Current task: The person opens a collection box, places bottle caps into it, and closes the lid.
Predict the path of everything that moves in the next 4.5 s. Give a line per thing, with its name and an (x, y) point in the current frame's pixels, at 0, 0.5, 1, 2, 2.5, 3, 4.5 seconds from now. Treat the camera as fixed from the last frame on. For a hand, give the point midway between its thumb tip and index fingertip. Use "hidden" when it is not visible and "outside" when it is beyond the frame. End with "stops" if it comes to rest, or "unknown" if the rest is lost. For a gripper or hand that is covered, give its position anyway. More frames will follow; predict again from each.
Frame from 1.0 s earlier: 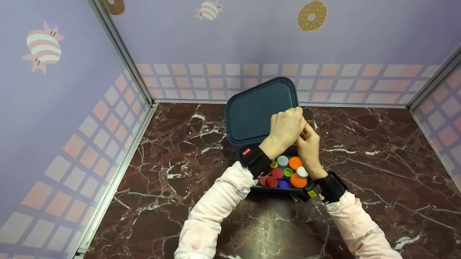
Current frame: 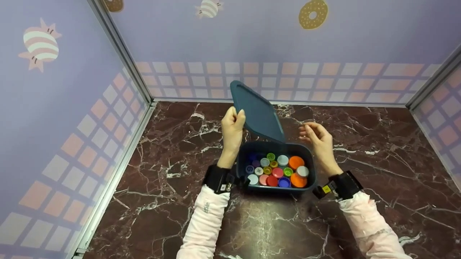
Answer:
dark teal plastic box lid: (258, 112) (269, 125) (272, 131) (280, 146) (276, 154) (277, 159) (276, 164)
left hand: (238, 114) (231, 124) (232, 130) (220, 138) (221, 139) (221, 140) (236, 155)
right hand: (303, 123) (302, 128) (303, 129) (312, 133) (307, 139) (309, 148) (308, 154)

